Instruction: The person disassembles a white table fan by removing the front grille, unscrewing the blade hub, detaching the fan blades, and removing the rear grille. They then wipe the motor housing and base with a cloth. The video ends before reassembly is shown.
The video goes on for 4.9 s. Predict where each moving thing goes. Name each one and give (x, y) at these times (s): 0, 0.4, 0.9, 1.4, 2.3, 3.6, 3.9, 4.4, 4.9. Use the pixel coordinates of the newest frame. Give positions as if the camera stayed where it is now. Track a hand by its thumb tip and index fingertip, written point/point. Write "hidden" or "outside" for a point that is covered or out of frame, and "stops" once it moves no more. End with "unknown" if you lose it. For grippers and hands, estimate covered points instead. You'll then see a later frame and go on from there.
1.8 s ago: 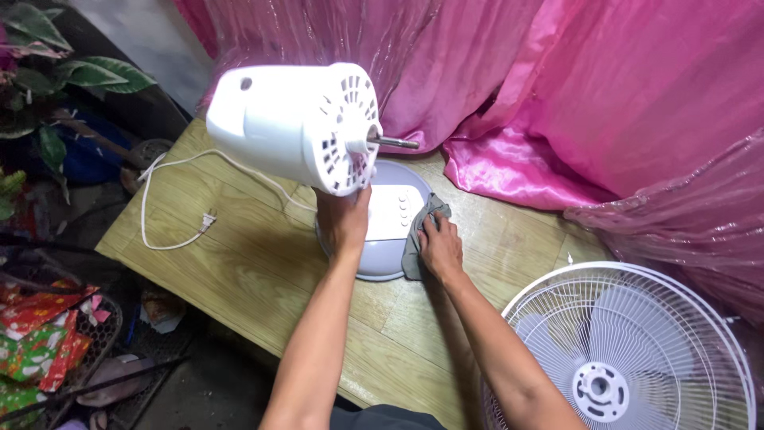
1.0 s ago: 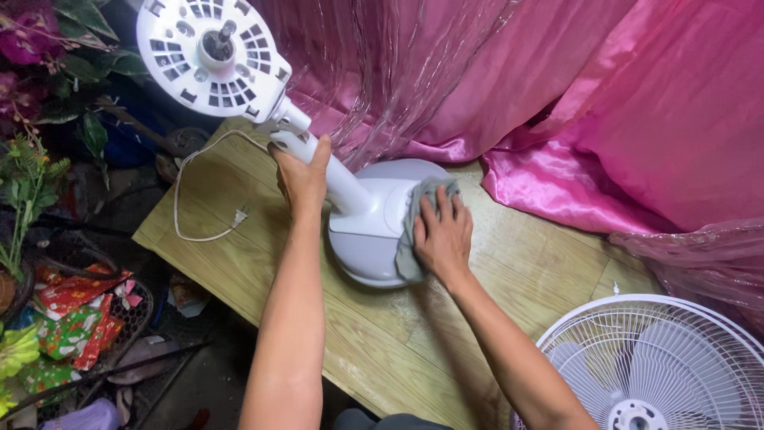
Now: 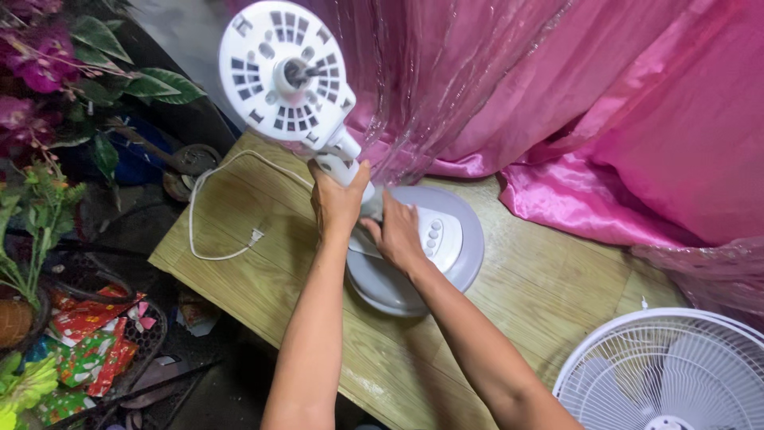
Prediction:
white table fan body: (337, 149) (341, 150) (340, 148) (334, 131) (364, 187) (354, 187) (360, 180) (359, 187) (363, 189)
grey cleaning cloth: (376, 209) (374, 198) (390, 219) (347, 154) hidden (442, 274) (415, 236) (437, 251) (418, 256)
left hand: (368, 164)/(322, 153) (371, 165)/(330, 153) (369, 165)/(331, 153) (342, 163)/(348, 167) (389, 205)/(363, 178) (380, 191)/(358, 192) (386, 193)/(362, 191) (388, 197)/(365, 198) (393, 198)/(371, 201)
right hand: (362, 225)/(382, 188) (360, 216)/(376, 178) (406, 205)/(401, 187) (361, 154)/(356, 135) (386, 171)/(365, 178) (455, 252)/(455, 244) (402, 233)/(403, 221) (428, 260)/(426, 244) (422, 248)/(429, 236)

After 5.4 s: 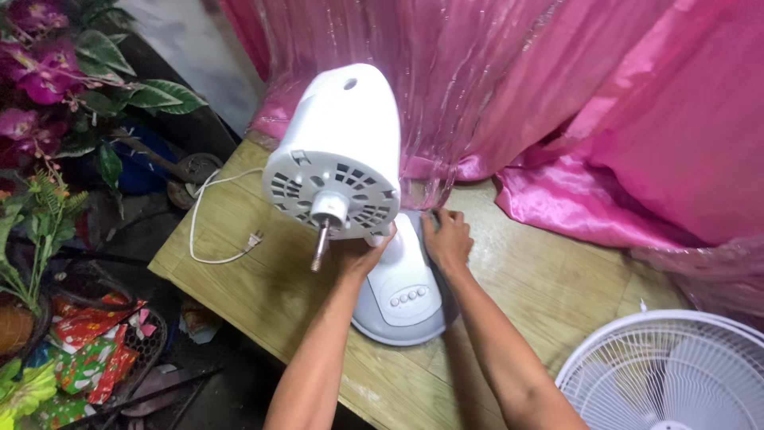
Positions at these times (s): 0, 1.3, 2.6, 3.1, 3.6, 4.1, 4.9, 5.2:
white table fan body: (362, 221) (339, 217) (418, 214) (364, 213) (302, 189) (292, 177) stops
grey cleaning cloth: (434, 222) (485, 229) hidden (500, 257) (413, 255) (411, 228) (420, 245) (408, 256)
left hand: (395, 226)/(380, 213) (327, 202)/(330, 189) (422, 211)/(410, 196) (376, 201)/(353, 185) (285, 163)/(299, 170) (279, 148)/(293, 161) (278, 148)/(294, 158) (274, 144)/(286, 150)
right hand: (424, 221)/(436, 215) (491, 196)/(512, 190) (446, 251)/(440, 234) (516, 262)/(526, 247) (421, 257)/(419, 241) (416, 231)/(419, 212) (419, 209)/(419, 197) (397, 277)/(397, 263)

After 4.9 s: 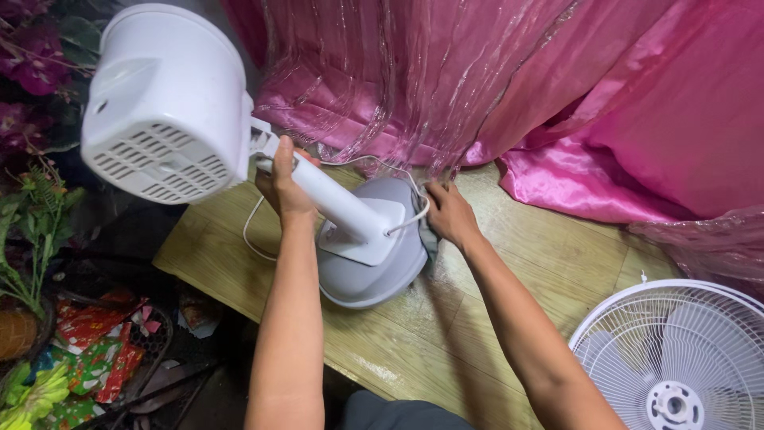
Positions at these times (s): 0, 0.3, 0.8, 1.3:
grey cleaning cloth: (429, 234) (421, 248) (432, 230) (434, 199)
left hand: (282, 140)/(298, 151) (278, 137)/(289, 142) (264, 151)/(280, 154) (267, 145)/(276, 149)
right hand: (426, 197)/(425, 185) (411, 270)/(410, 255) (421, 236)/(439, 220) (423, 195)/(437, 181)

